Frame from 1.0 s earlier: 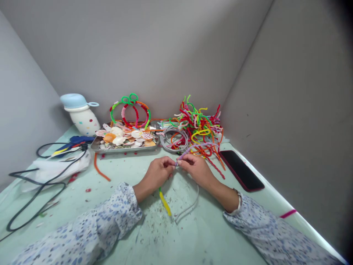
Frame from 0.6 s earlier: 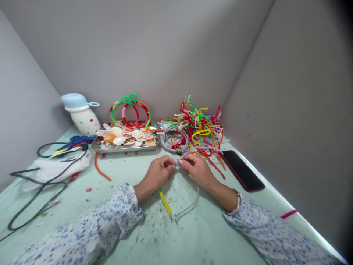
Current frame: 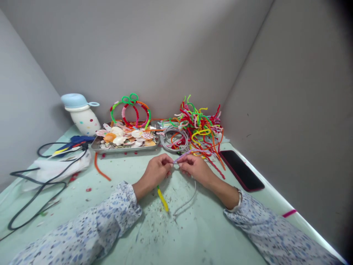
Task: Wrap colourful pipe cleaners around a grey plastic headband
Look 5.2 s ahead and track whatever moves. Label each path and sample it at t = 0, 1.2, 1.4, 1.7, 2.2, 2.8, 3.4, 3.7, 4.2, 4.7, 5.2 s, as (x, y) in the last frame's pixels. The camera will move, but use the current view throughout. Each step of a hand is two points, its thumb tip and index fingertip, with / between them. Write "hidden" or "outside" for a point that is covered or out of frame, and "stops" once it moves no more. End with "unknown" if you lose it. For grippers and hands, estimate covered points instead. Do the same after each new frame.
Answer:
light purple pipe cleaner: (190, 152) (198, 151) (200, 155) (201, 158) (198, 154) (196, 159) (199, 158) (201, 159) (205, 173) (211, 187) (209, 186)

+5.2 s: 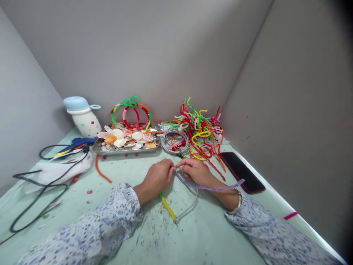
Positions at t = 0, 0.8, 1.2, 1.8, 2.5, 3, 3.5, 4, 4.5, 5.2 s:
grey headband partly wrapped in yellow, green and red: (197, 191) (198, 193) (198, 193) (197, 183) (201, 178) (199, 178) (188, 171) (179, 169) (176, 168) (172, 163)
light purple pipe cleaner: (210, 188) (207, 189) (205, 190) (205, 191) (205, 181) (196, 175) (188, 182) (216, 203) stops
left hand: (174, 168)/(174, 170) (174, 169)/(174, 170) (173, 169)/(173, 171) (174, 165)/(175, 166) (179, 167)/(177, 167) (180, 167)/(177, 167) (179, 169)/(177, 169) (179, 172)/(177, 170) stops

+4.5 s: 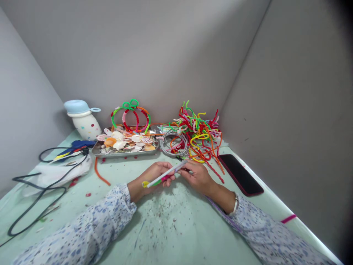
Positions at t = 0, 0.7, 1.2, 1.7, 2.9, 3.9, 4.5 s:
grey headband partly wrapped in yellow, green and red: (174, 169) (170, 164) (169, 163) (185, 161) (198, 192) stops
light purple pipe cleaner: (213, 205) (213, 205) (213, 205) (179, 155) (188, 154) (192, 152) (194, 151)
left hand: (176, 174)/(174, 172) (175, 174)/(174, 174) (174, 173)/(173, 172) (171, 161)/(168, 161) (178, 170)/(175, 172) stops
right hand: (179, 171)/(177, 173) (179, 172)/(177, 174) (179, 171)/(176, 171) (183, 159)/(181, 162) (178, 165)/(180, 171) (178, 164)/(179, 169) (179, 166)/(178, 166)

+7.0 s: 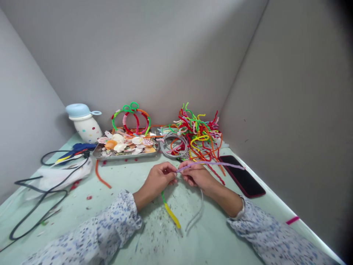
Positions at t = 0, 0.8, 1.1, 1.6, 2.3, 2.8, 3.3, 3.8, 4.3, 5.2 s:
light purple pipe cleaner: (211, 163) (205, 166) (210, 174) (209, 176) (214, 193) (212, 197) (211, 196) (208, 200) (202, 198) (196, 197)

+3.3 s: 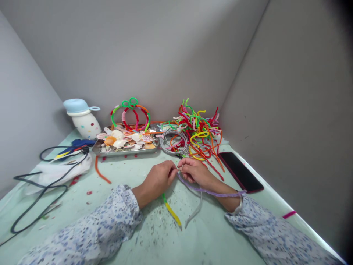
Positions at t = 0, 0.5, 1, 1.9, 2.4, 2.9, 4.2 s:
grey headband partly wrapped in yellow, green and red: (201, 195) (201, 192) (201, 191) (197, 188) (198, 177) (200, 180) (175, 174)
light purple pipe cleaner: (211, 193) (208, 197) (202, 194) (195, 193) (195, 181) (194, 179) (218, 205)
left hand: (175, 171)/(176, 173) (175, 172)/(176, 173) (174, 172)/(175, 174) (175, 169)/(176, 169) (176, 165)/(175, 167) (179, 166)/(177, 169) (178, 177)/(177, 180)
right hand: (182, 170)/(179, 167) (182, 170)/(179, 167) (182, 169)/(180, 168) (183, 168)/(180, 166) (179, 166)/(178, 164) (178, 168)/(177, 167) (182, 174)/(178, 176)

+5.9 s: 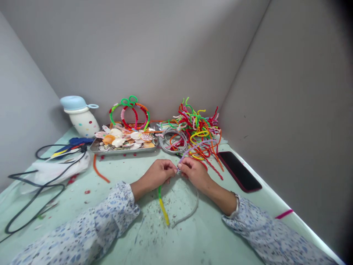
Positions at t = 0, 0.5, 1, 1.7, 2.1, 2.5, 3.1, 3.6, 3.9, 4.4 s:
grey headband partly wrapped in yellow, green and red: (197, 194) (198, 190) (197, 189) (197, 188) (198, 189) (198, 188) (199, 188) stops
light purple pipe cleaner: (188, 153) (193, 149) (193, 145) (196, 149) (202, 151) (202, 152) (203, 152) (201, 151) (202, 150) (206, 159)

